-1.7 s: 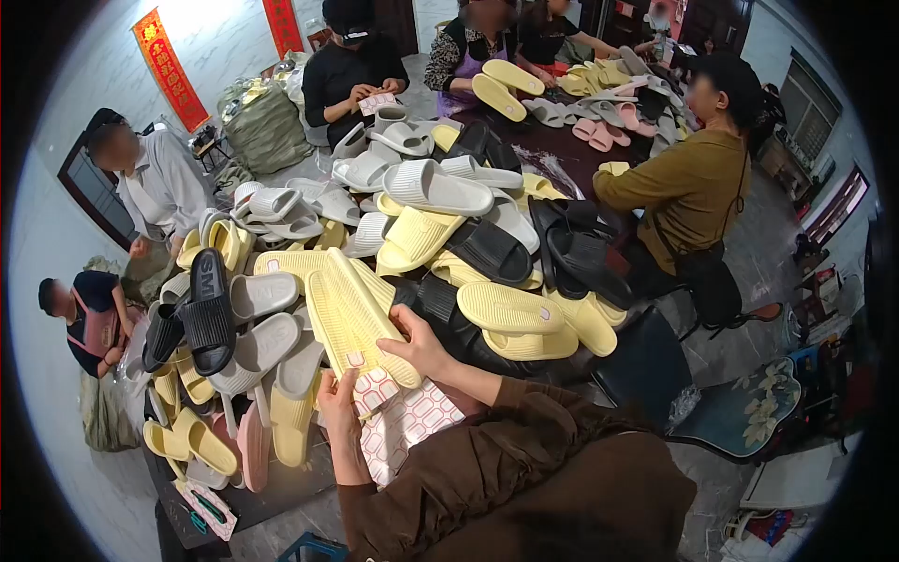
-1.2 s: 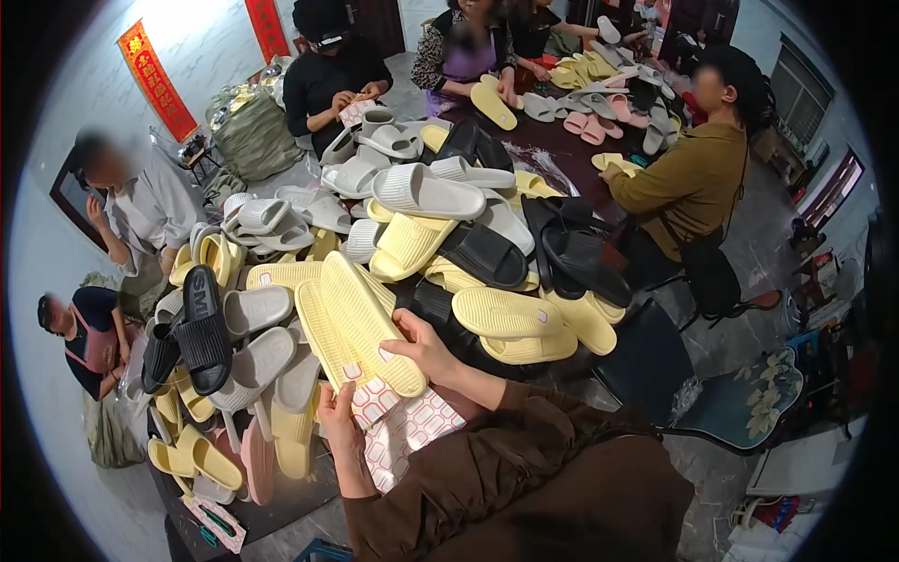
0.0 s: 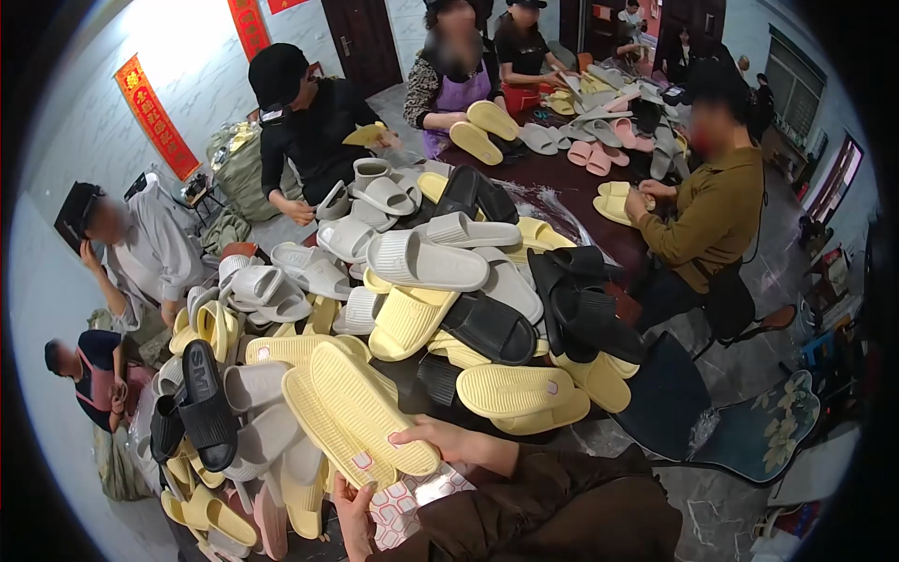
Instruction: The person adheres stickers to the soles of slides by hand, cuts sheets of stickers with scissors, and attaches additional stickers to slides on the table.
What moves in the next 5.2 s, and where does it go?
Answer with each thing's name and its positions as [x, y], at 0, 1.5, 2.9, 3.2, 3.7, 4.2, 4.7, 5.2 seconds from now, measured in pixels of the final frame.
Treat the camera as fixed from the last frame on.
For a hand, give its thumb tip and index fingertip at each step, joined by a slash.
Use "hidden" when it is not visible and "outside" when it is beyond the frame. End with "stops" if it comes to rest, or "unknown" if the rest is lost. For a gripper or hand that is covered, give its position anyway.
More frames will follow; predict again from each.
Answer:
yellow slide: [371, 407] [191, 402] [173, 378] [182, 374] stops
yellow slide: [329, 429] [162, 483] [135, 427] stops
small sheet of red-bordered stickers: [393, 511] [246, 535] [233, 481] [248, 489] [322, 524] [389, 512] [417, 487] [412, 474]
left hand: [370, 483]/[354, 462] [217, 527]/[206, 516] [192, 465]/[185, 450] [209, 474]/[202, 455] [286, 508]/[283, 494] [375, 506]/[363, 482] [415, 485]/[400, 468] [420, 491]/[403, 478]
right hand: [393, 437]/[374, 427] [207, 440]/[197, 417] [187, 411]/[164, 380] [195, 419]/[173, 391] [248, 469]/[227, 448] [476, 437]/[471, 424] [584, 405]/[589, 387] [564, 380]/[554, 369]

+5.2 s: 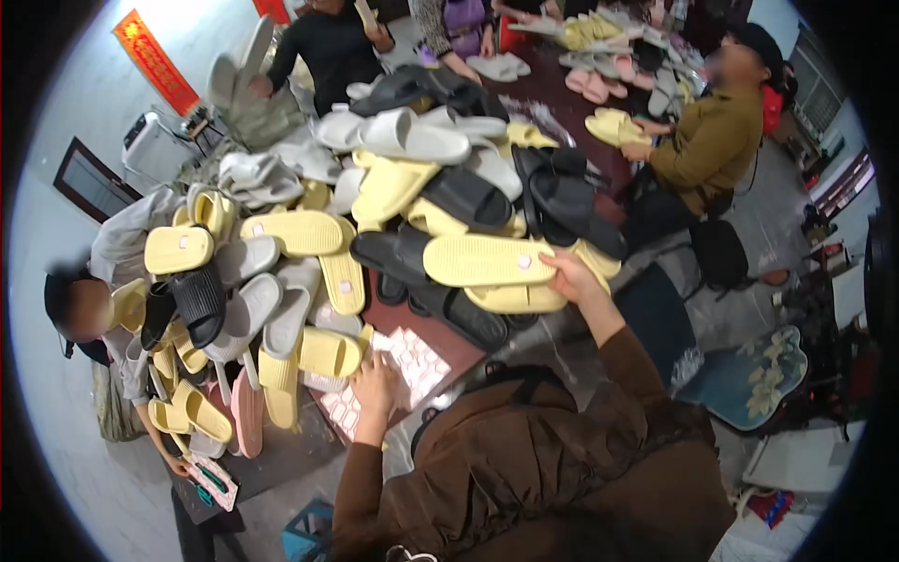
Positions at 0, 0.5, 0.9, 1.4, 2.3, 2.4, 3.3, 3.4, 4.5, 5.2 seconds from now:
yellow slide: [490, 261] [416, 266] [384, 235] [326, 177] [365, 151] [371, 179] [316, 180] [317, 177] [368, 185] [348, 182]
yellow slide: [515, 296] [428, 334] [379, 300] [359, 267] [326, 191] [319, 194] [305, 243] [310, 242] [328, 232] [321, 245]
red-bordered white sticker: hidden hidden hidden hidden [387, 226] [384, 219] [392, 253] [391, 251] hidden hidden
left hand: [392, 371]/[376, 356] [467, 296]/[468, 282] [375, 317]/[365, 302] [356, 276]/[384, 237] [325, 205]/[337, 180] [325, 205]/[333, 188] [334, 254]/[340, 238] [334, 249]/[340, 233] [332, 246]/[337, 220] [325, 263]/[335, 232]
right hand: [539, 255]/[530, 247] [467, 240]/[456, 226] [460, 204]/[443, 199] [431, 164]/[405, 159] [416, 188]/[420, 157] [421, 195]/[419, 173] [391, 254]/[393, 238] [395, 247]/[398, 231] [475, 239]/[487, 241] [411, 227]/[402, 216]

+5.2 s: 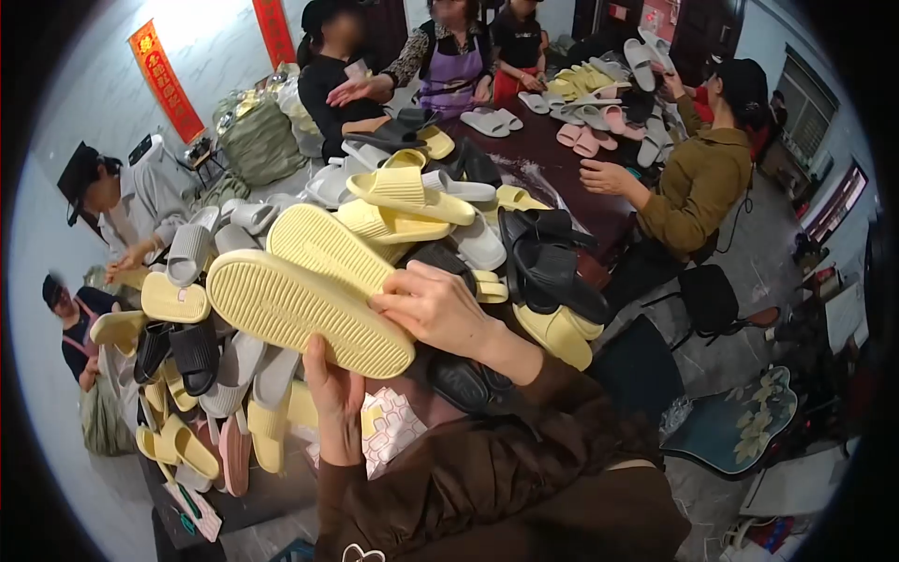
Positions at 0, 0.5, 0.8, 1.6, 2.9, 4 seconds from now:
yellow slide: [334, 257] [339, 268] [337, 280] [360, 321] [260, 452] [254, 435]
yellow slide: [309, 313] [312, 326] [316, 332] [341, 374] [265, 495] [250, 481]
left hand: [311, 337]/[322, 305] [313, 349]/[326, 322] [317, 354]/[330, 329] [336, 393]/[346, 367] [268, 515]/[276, 489] [244, 500]/[250, 453]
right hand: [390, 310]/[382, 299] [387, 328]/[384, 321] [390, 338]/[386, 331] [413, 372]/[405, 362] [319, 508]/[314, 505] [307, 484]/[294, 479]

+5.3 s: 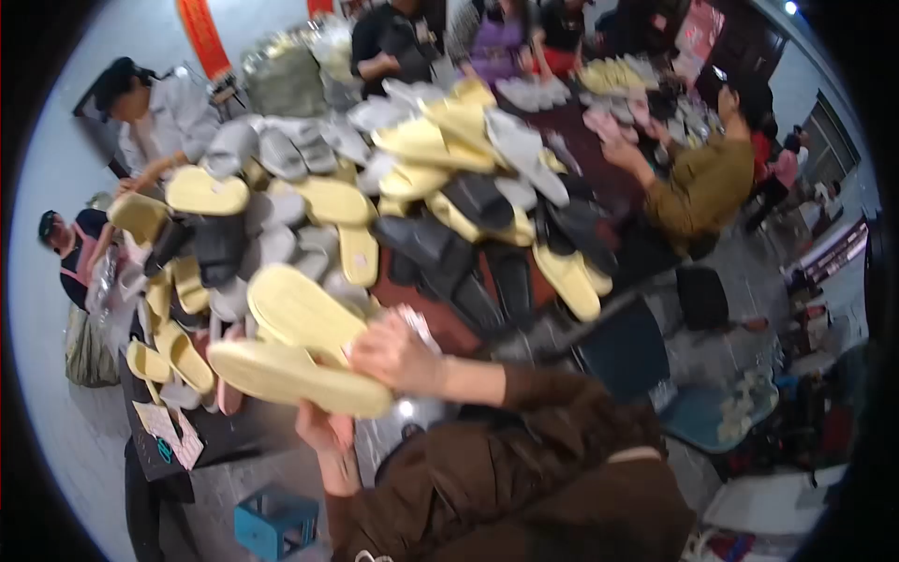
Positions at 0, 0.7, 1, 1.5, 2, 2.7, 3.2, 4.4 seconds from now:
yellow slide: [312, 316] [283, 396] [284, 393] [284, 315] [326, 266] [348, 282] hidden [323, 334]
yellow slide: [299, 377] [281, 442] [282, 442] [275, 372] [292, 316] [310, 326] hidden [297, 385]
left hand: [298, 400]/[302, 361] [280, 458]/[281, 428] [283, 459]/[287, 429] [273, 393]/[281, 356] [281, 338]/[301, 293] [301, 343]/[315, 306] unknown
right hand: [361, 370]/[360, 362] [327, 428]/[319, 420] [323, 427]/[323, 423] [328, 363]/[328, 359] [547, 322]/[526, 306] [546, 361]/[550, 360] [560, 323]/[564, 325] [440, 372]/[430, 365]

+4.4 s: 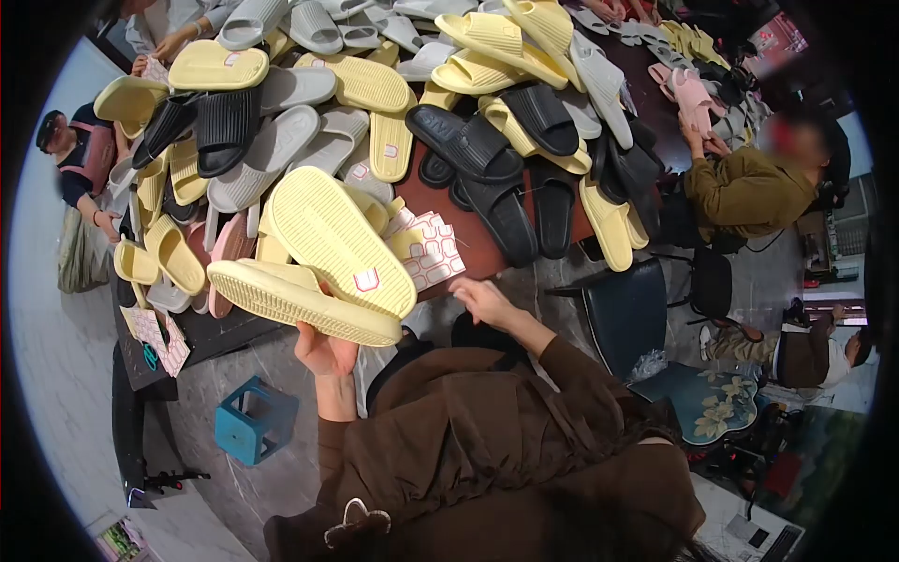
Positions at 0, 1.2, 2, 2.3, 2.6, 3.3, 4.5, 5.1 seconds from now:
yellow slide: [341, 242] [358, 230] [545, 106] [516, 84] [473, 72] [435, 19] [393, 66] [406, 90]
yellow slide: [303, 302] [314, 284] [455, 148] [453, 113] [504, 166] [425, 91] [393, 124] hidden
left hand: [292, 326]/[309, 281] [303, 310]/[325, 264] [472, 167]/[446, 146] [488, 157]/[458, 127] [483, 147]/[484, 143] [461, 100]/[456, 84] [417, 127]/[414, 116] [417, 147]/[404, 134]
right hand: [462, 295]/[451, 285] [475, 306]/[467, 269] [578, 170]/[582, 140] [556, 141]/[548, 108] [525, 118]/[521, 99] [490, 82]/[489, 64] [437, 108]/[437, 96] [441, 137]/[444, 124]

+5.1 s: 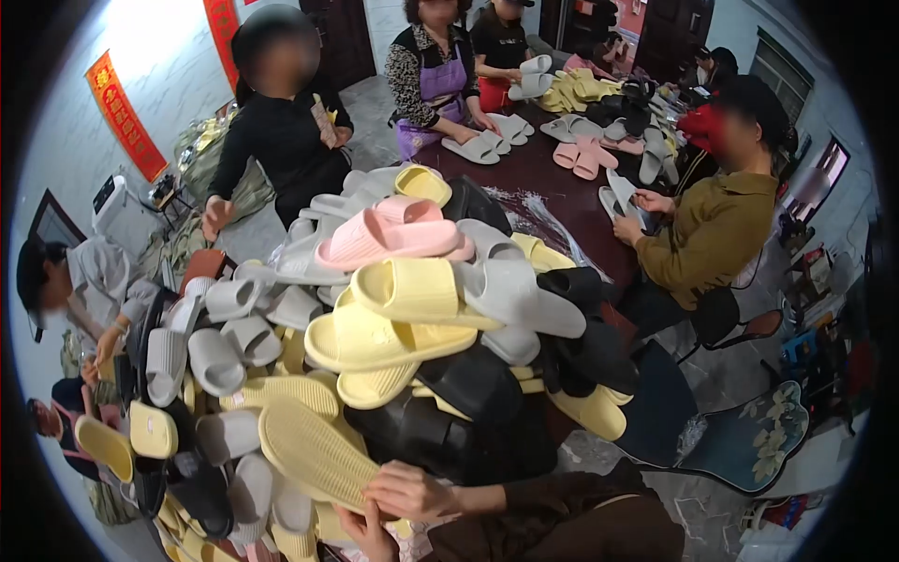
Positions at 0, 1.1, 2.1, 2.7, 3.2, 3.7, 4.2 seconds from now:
yellow slide: [323, 455] [330, 425] [325, 455] [339, 516] [354, 558] outside outside
left hand: [364, 501]/[348, 488] [369, 436]/[360, 422] [360, 486]/[353, 475] [373, 542]/[367, 531] unknown
right hand: [378, 503]/[374, 493] [369, 452]/[373, 446] [375, 480]/[355, 471] [399, 546]/[396, 539] outside outside outside

